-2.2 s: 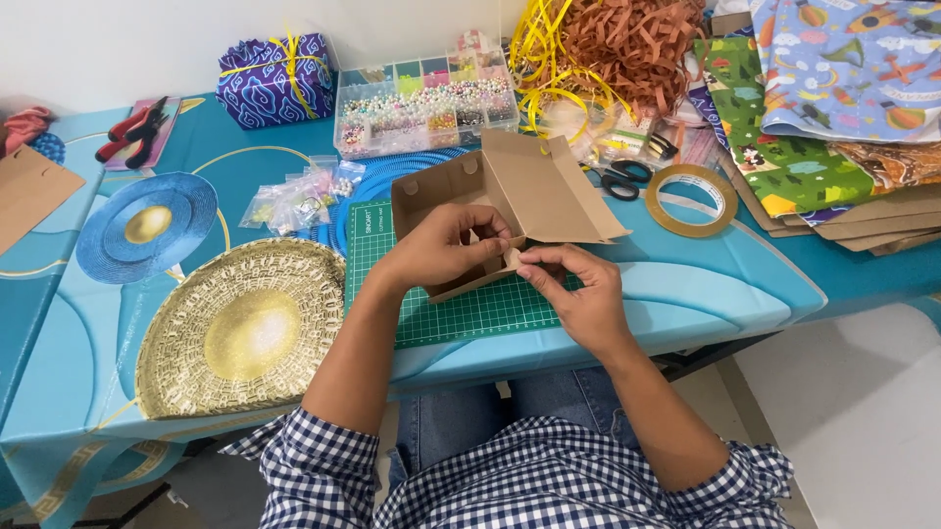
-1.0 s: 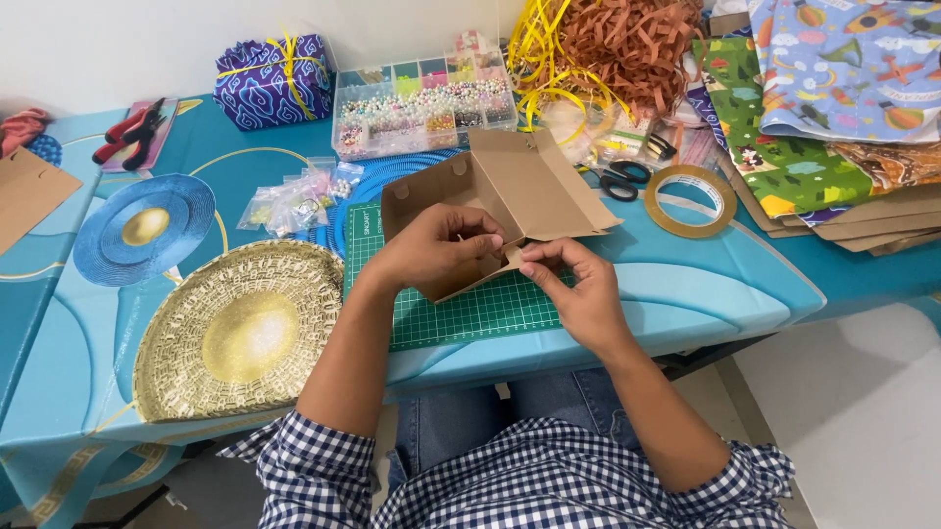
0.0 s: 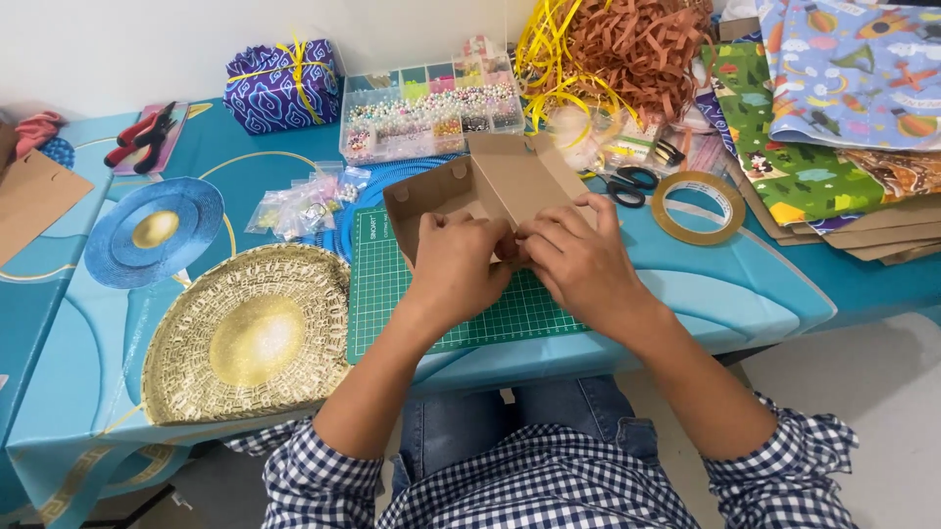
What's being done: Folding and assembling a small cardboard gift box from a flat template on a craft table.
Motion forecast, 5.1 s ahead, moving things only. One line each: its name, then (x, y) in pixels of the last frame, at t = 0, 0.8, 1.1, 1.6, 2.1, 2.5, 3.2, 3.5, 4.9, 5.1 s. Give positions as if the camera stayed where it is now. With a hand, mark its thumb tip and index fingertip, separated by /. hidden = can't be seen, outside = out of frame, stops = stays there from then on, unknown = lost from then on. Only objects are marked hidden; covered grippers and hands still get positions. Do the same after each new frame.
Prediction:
brown cardboard gift box: (485, 203) (489, 201) (488, 197) (483, 200) (484, 201) (483, 202) (490, 205) (489, 206) (495, 180) (495, 180)
left hand: (501, 270)/(507, 257) (497, 265)/(492, 250) (503, 261)/(493, 251) (503, 260)/(491, 249) (473, 256)/(469, 248) (469, 253)/(464, 253) (475, 250)/(476, 249) (481, 251)/(478, 252) (447, 248)/(454, 249) (440, 247)/(458, 239)
right hand: (524, 251)/(529, 248) (527, 260)/(510, 233) (504, 232)/(502, 232) (496, 243)/(508, 247) (481, 252)/(491, 247) (484, 241)/(494, 244) (484, 243)/(482, 225) (487, 245)/(476, 235) (460, 245)/(465, 232) (461, 244)/(465, 233)

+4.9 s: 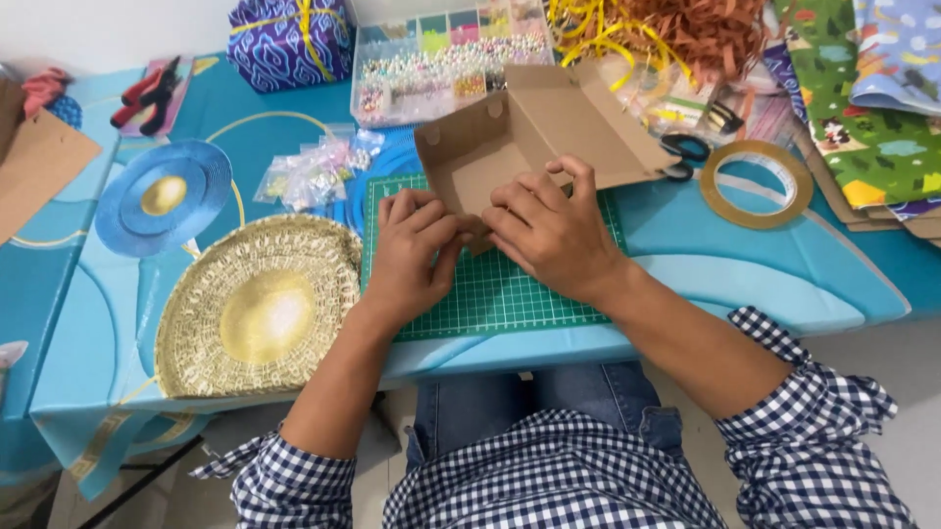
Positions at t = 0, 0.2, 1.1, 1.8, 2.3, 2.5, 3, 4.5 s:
left hand: (467, 227)/(475, 229) (459, 226)/(480, 218) (467, 225)/(466, 227) (466, 223)/(471, 226) (464, 226)/(469, 236) (466, 226)/(468, 236) (472, 229)/(471, 239) (447, 228)/(453, 237)
right hand: (482, 224)/(488, 210) (483, 224)/(488, 211) (489, 224)/(494, 211) (485, 234)/(496, 234) (481, 249)/(491, 246) (485, 249)/(493, 253) (482, 248)/(492, 258) (473, 246)/(477, 240)

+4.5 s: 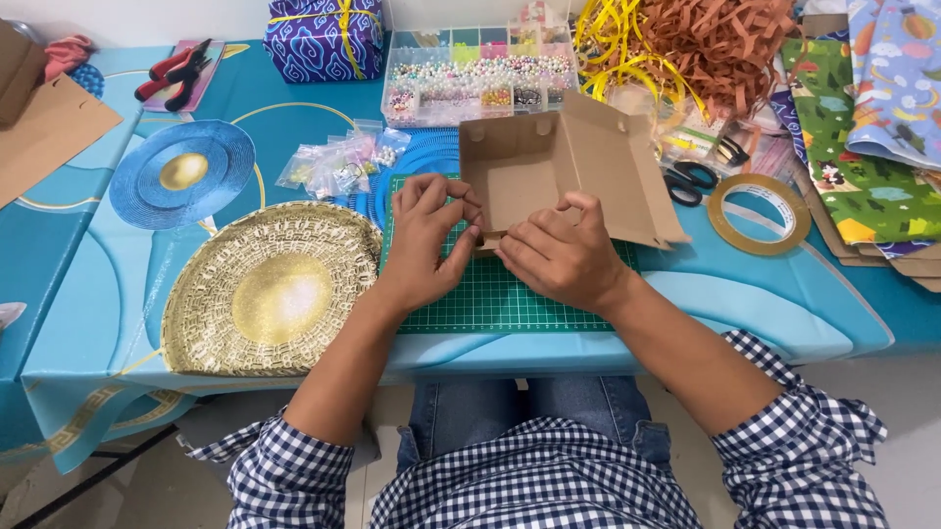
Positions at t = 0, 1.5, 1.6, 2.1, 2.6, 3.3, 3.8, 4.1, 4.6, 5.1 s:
brown cardboard gift box: (556, 176) (563, 174) (563, 174) (562, 182) (556, 210) (540, 227) (508, 141) (519, 152) (536, 182) (534, 185)
left hand: (471, 228)/(475, 237) (488, 235)/(480, 230) (488, 234)/(481, 231) (497, 247)/(493, 223) (498, 280)/(509, 284) (475, 200)/(456, 169) (411, 89)/(444, 85) (420, 108)/(455, 95) (486, 134)/(488, 108) (475, 141)/(479, 118)
right hand: (495, 246)/(500, 241) (497, 234)/(499, 220) (499, 234)/(498, 222) (614, 212)/(625, 196) (675, 272)/(635, 310) (600, 228)/(590, 259) (572, 141)/(569, 158) (575, 136)/(575, 141) (610, 121)/(604, 124) (592, 22)/(595, 19)

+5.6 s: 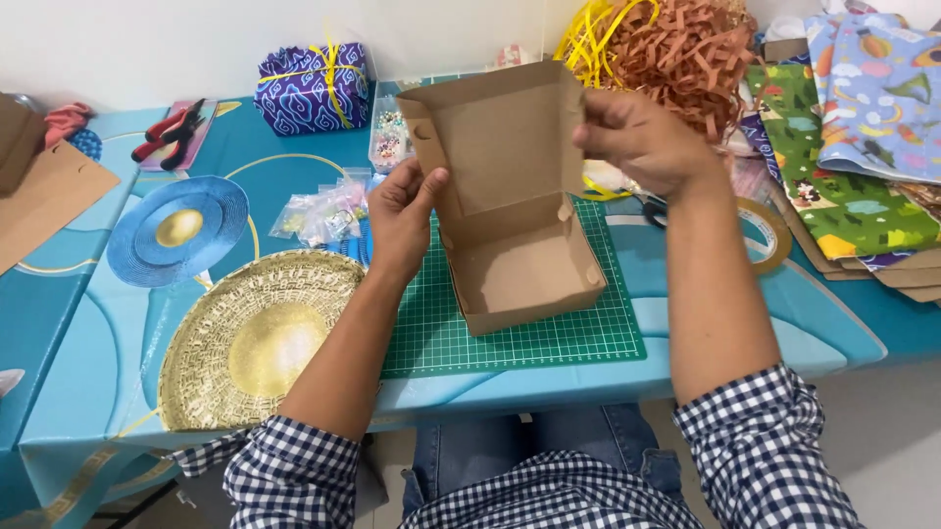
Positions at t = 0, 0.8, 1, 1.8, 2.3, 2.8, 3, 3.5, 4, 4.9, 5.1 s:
brown cardboard gift box: (509, 203) (509, 208) (516, 218) (529, 227) (535, 225) (530, 222) (529, 221) (530, 222) (529, 219) stops
left hand: (444, 171)/(448, 176) (460, 176)/(425, 128) (441, 171)/(444, 132) (448, 175)/(441, 161) (447, 175)/(447, 158) (443, 167)/(446, 161) stops
right hand: (572, 138)/(561, 126) (495, 133)/(583, 20) (478, 141)/(509, 64) (456, 178)/(465, 135) (470, 163)/(474, 164) (470, 161)/(470, 163) (469, 164)/(471, 162) (465, 168)/(467, 168) (468, 165)/(470, 164) stops

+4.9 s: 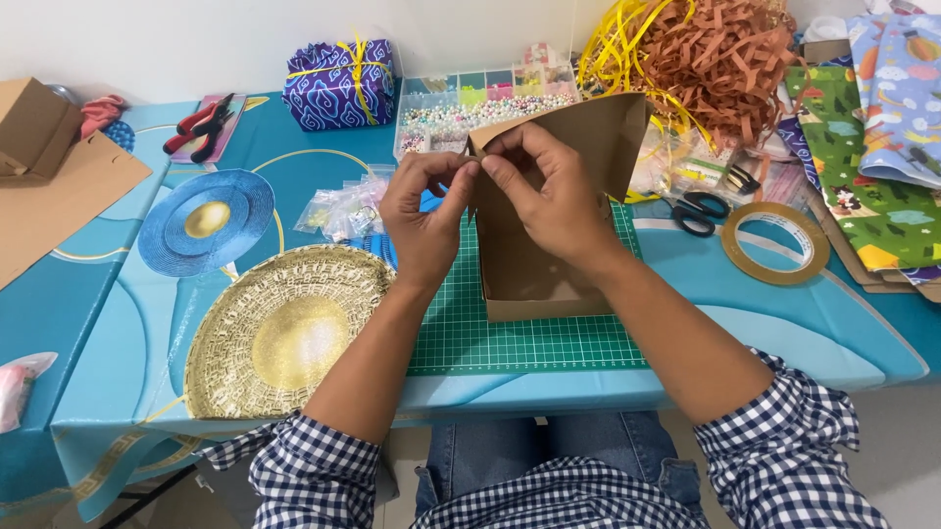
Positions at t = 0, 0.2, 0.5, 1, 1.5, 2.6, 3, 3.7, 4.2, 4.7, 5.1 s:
brown cardboard gift box: (550, 215) (549, 213) (550, 213) (555, 214) (556, 214) (559, 191) (557, 205) (542, 209) (538, 207) (523, 214) (527, 187)
left hand: (474, 162)/(468, 163) (477, 163)/(471, 164) (475, 160)/(467, 164) (478, 162)/(460, 144) (471, 155)/(474, 143) (487, 163)/(468, 123) (469, 161)/(465, 125) (438, 147)/(439, 147) (476, 125)/(463, 111) (460, 120)/(458, 117) (433, 109)/(426, 74)
right hand: (488, 159)/(485, 159) (492, 158)/(490, 161) (489, 161)/(489, 162) (487, 164)/(490, 148) (494, 155)/(488, 153) (495, 172)/(505, 145) (493, 161)/(490, 148) (534, 142)/(533, 136) (608, 139)/(624, 88) (582, 148)/(610, 96) (601, 125)/(622, 142)

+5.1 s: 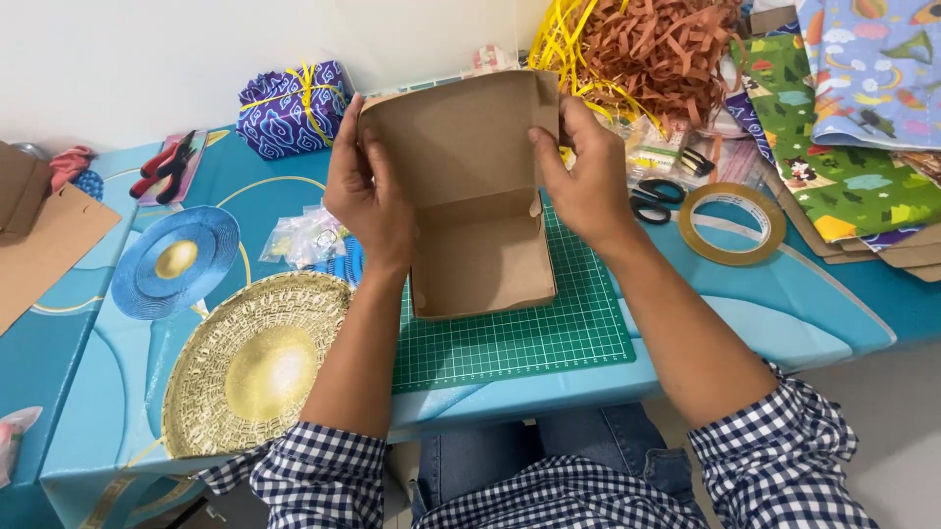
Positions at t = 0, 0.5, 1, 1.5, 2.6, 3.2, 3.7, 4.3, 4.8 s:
brown cardboard gift box: (470, 200) (482, 200) (476, 210) (459, 217) (447, 207) stops
left hand: (365, 135)/(353, 102) (384, 155)/(366, 102) (510, 123)/(533, 114) (481, 146)/(508, 139) (503, 156)/(499, 155) (505, 156)/(504, 158) (510, 156)/(509, 159) (508, 158)/(508, 164) (505, 152)/(507, 146)
right hand: (536, 131)/(559, 145) (545, 126)/(541, 98) (541, 135)/(534, 113) (519, 139)/(519, 136) (522, 145)/(529, 150) stops

